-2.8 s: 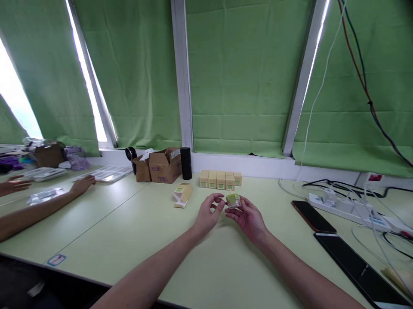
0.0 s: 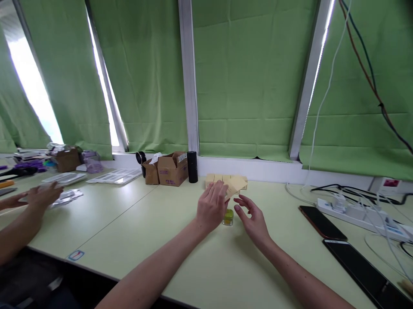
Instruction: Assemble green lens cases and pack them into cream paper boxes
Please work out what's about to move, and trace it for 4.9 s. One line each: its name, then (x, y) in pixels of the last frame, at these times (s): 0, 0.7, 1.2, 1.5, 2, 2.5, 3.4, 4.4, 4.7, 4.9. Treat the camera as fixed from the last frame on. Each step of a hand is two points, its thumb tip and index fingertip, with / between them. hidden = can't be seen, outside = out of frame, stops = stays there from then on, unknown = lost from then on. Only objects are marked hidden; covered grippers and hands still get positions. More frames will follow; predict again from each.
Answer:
cream paper box: (232, 186) (237, 203) (232, 207) (229, 209) (228, 198) (233, 197) (232, 202) (237, 200) (235, 197) (234, 197)
left hand: (228, 200)/(229, 186) (229, 207)/(232, 190) (227, 210)/(227, 200) (232, 217)/(227, 197) (223, 197)/(221, 187) (225, 200)/(222, 190) (231, 206)/(230, 196) (238, 222)/(234, 193) (235, 213)/(232, 193) (232, 209)/(231, 194)
right hand: (236, 204)/(238, 196) (242, 212)/(243, 195) (245, 214)/(245, 199) (248, 210)/(250, 195) (245, 213)/(241, 196) (245, 207)/(239, 196) (240, 208)/(238, 197) (244, 204)/(242, 195) (241, 206)/(240, 196) (243, 206)/(239, 197)

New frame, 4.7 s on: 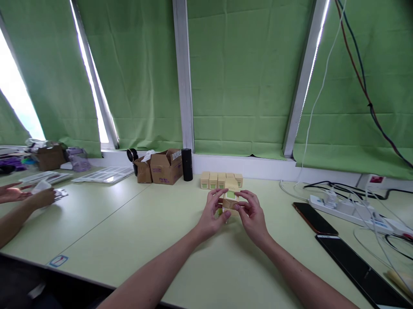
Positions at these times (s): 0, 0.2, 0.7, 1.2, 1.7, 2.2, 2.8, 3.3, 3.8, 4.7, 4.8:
green lens case: (220, 214) (220, 214) (220, 214) (220, 214) (220, 214) (220, 214) (220, 214) (222, 214) (238, 210) (241, 206) (243, 203)
cream paper box: (231, 195) (230, 196) (228, 194) (228, 193) (228, 193) (226, 192) (216, 192) (212, 196) (222, 211) (224, 217) (225, 218)
left hand: (231, 211)/(227, 191) (228, 207)/(227, 193) (226, 204)/(224, 193) (226, 203)/(225, 194) (225, 202)/(224, 197) (223, 204)/(221, 188) (222, 198)/(214, 190) (214, 201)/(208, 192) (217, 215)/(219, 202) (221, 202)/(222, 195) (223, 204)/(223, 197)
right hand: (237, 204)/(236, 195) (239, 204)/(235, 196) (236, 208)/(233, 198) (233, 209)/(233, 198) (235, 207)/(232, 199) (232, 210)/(227, 200) (229, 221)/(223, 200) (228, 222)/(224, 210) (245, 216)/(240, 207) (243, 210)/(241, 202) (244, 206)/(243, 198)

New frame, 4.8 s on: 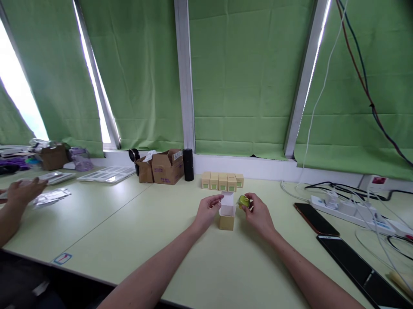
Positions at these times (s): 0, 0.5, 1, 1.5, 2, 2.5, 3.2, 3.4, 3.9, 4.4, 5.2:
green lens case: (244, 203) (240, 199) (238, 199) (237, 203) (231, 210) (230, 214) (229, 215) (230, 216) (230, 216) (230, 216) hidden
left hand: (224, 204)/(224, 197) (228, 207)/(228, 200) (227, 207)/(227, 200) (220, 210)/(227, 200) (220, 210)/(226, 199) (221, 210)/(227, 199) (221, 209)/(227, 199) (222, 210)/(227, 199) (226, 206)/(227, 200) (231, 210)/(226, 201) (231, 212)/(226, 201)
right hand: (245, 206)/(244, 198) (242, 204)/(243, 193) (241, 204)/(243, 194) (239, 207)/(238, 198) (235, 215)/(233, 209) (234, 209)/(232, 212) (234, 211)/(230, 214) (236, 209)/(231, 211) (248, 202)/(242, 198) (243, 204)/(243, 198) (234, 209)/(237, 201)

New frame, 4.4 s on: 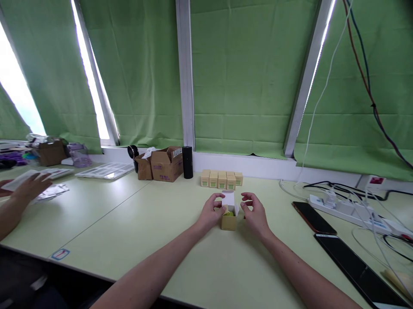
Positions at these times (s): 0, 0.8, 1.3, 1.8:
right hand: (242, 202)/(241, 196) (232, 207)/(235, 199) (232, 208)/(234, 200) (237, 206)/(234, 203)

